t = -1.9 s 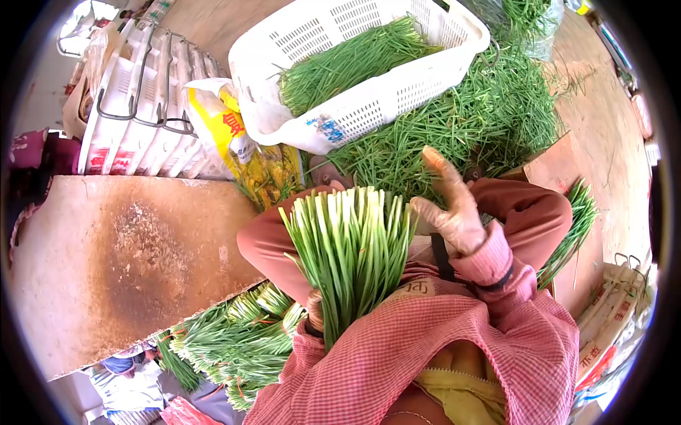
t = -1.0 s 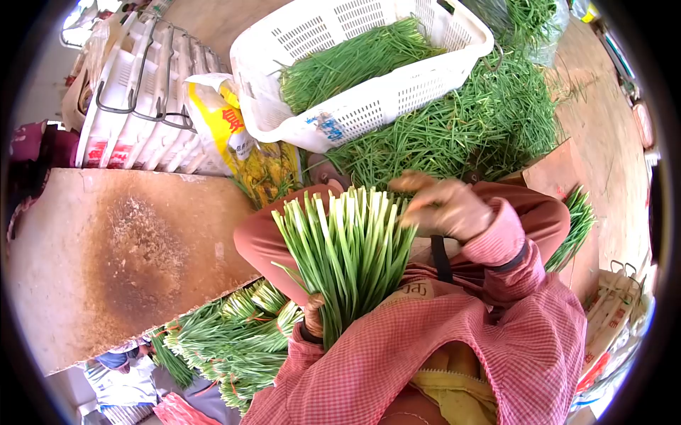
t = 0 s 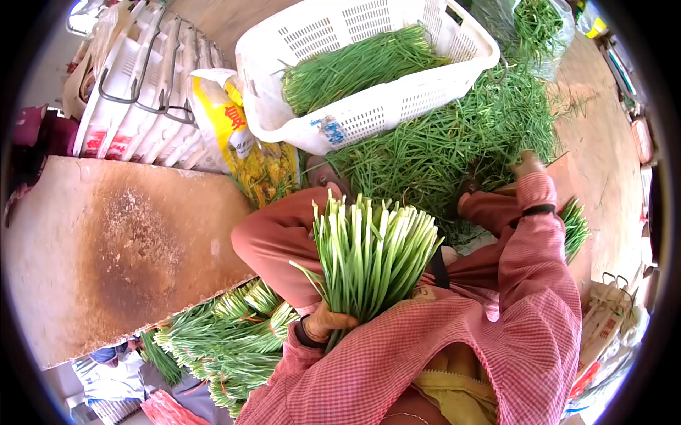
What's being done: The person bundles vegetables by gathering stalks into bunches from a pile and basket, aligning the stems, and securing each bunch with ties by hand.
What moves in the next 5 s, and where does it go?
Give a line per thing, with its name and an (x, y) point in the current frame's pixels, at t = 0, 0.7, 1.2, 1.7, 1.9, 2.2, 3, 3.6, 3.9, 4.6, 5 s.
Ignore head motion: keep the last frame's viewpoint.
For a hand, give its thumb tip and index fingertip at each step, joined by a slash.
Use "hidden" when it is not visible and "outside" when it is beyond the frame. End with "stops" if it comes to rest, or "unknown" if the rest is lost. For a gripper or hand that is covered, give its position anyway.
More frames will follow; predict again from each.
large bunch of garlic chives: (367, 260) (357, 245) (200, 218) (182, 230) (239, 203) (561, 210) (548, 259) hidden hidden hidden hidden
left hand: (341, 303)/(360, 282) (348, 293)/(360, 251) (202, 246)/(225, 186) (174, 270)/(181, 214) (247, 264)/(261, 192) (542, 283)/(543, 177) (306, 49)/(294, 37) (263, 111)/(243, 98) (262, 118)/(245, 99) (261, 113)/(248, 98) (301, 102)/(300, 87)
right hand: (509, 166)/(522, 156) (389, 288)/(376, 232) (221, 248)/(183, 176) (224, 256)/(180, 184) (266, 246)/(271, 158) (557, 239)/(550, 161) (579, 253)/(591, 262) (327, 84)/(316, 73) (323, 123)/(303, 103) (331, 110)/(330, 106) (330, 96)/(329, 95)

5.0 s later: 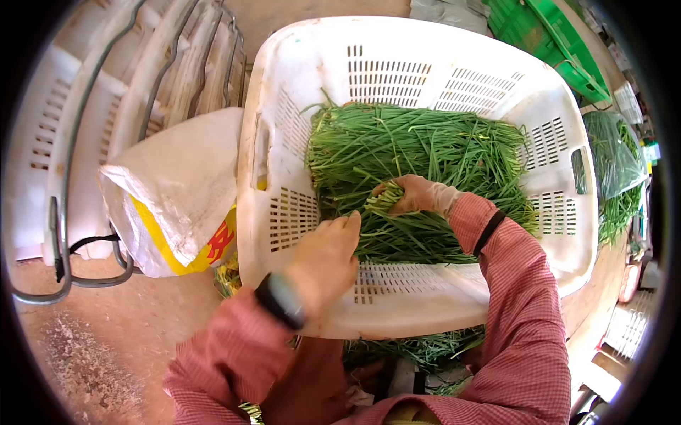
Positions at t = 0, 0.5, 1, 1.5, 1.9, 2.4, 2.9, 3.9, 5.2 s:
small bunch of garlic chives: (410, 198) (410, 213) hidden hidden outside outside outside outside outside
left hand: (350, 255)/(355, 213) (393, 242)/(389, 213) (382, 217)/(384, 189) outside/(550, 384) outside outside outside outside outside
right hand: (385, 215)/(380, 200) (395, 227)/(385, 197) unknown

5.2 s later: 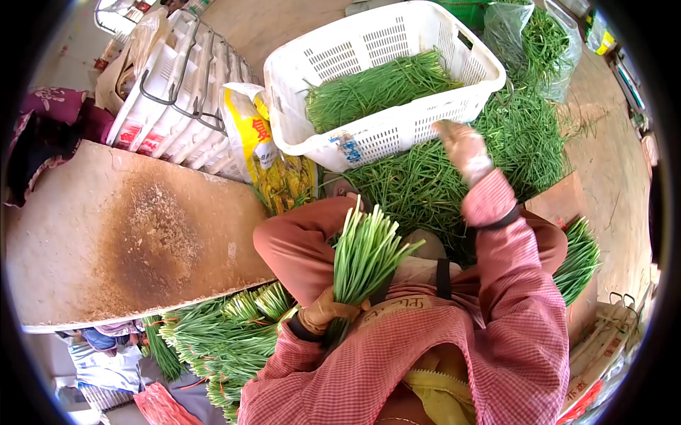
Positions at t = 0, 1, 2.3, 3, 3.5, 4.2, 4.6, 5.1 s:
small bunch of garlic chives: (360, 271) (369, 255) (301, 171) (278, 153) (296, 164) (356, 211) (358, 210) (386, 200)
left hand: (356, 312)/(365, 296) (381, 273)/(394, 244) (240, 93)/(246, 78) (216, 85)/(218, 81) (251, 101)/(243, 93) (407, 273)/(407, 270) (410, 275)/(411, 268) (426, 275)/(432, 265)
right hand: (434, 131)/(431, 119) (361, 221)/(355, 212) (381, 260)/(363, 228) (313, 210)/(330, 190) (491, 253)/(477, 267) (435, 234)/(432, 226) (374, 205)/(370, 193) (403, 217)/(408, 205)

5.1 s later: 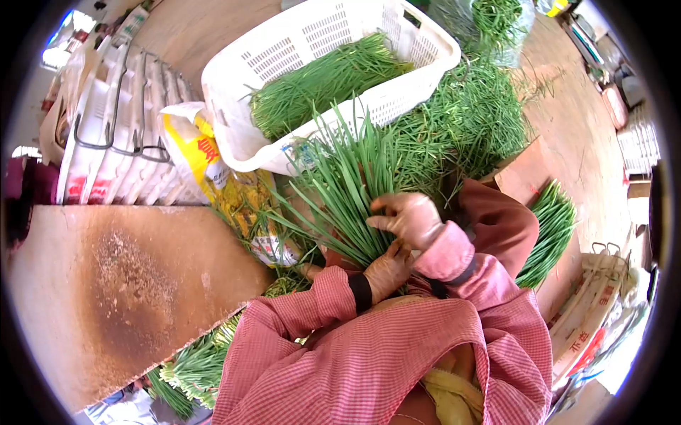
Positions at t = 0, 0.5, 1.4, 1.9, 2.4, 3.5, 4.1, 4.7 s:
small bunch of garlic chives: (351, 202) (367, 208) (355, 208) (357, 209) (357, 209) (347, 217) (373, 206) (305, 185)
left hand: (408, 270)/(411, 258) (404, 278)/(403, 274) (399, 274)/(408, 262) (401, 274)/(411, 259) (401, 273)/(417, 259) (404, 275)/(401, 271) (418, 232)/(415, 215) (261, 159)/(244, 137)
right hand: (374, 221)/(378, 208) (418, 225)/(421, 225) (388, 228)/(385, 210) (397, 235)/(386, 218) (391, 236)/(393, 231) (345, 211)/(346, 198) (416, 207)/(379, 157) (323, 224)/(334, 119)

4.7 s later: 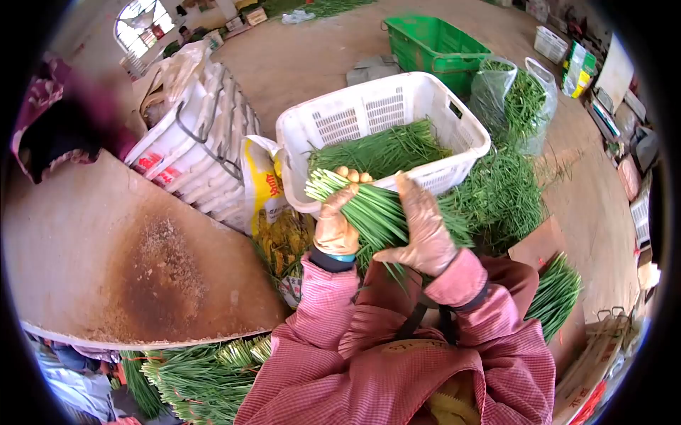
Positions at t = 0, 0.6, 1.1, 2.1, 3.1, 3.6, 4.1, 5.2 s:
small bunch of garlic chives: (378, 215) (267, 241) (345, 267) (460, 238) (480, 251) (471, 252) (477, 259) (561, 294)
left hand: (354, 189)/(344, 173) (288, 247)/(283, 216) (360, 268)/(369, 251) (426, 225)/(413, 193) (396, 182)/(403, 174) (426, 225)/(424, 204) (380, 219)/(367, 194) (564, 299)/(554, 260)
right hand: (379, 249)/(405, 175) (320, 288)/(307, 231) (453, 168)/(453, 157) (449, 267)/(457, 237) (477, 280)/(473, 243) (468, 283)/(469, 250) (475, 288)/(485, 260) (563, 303)/(577, 304)

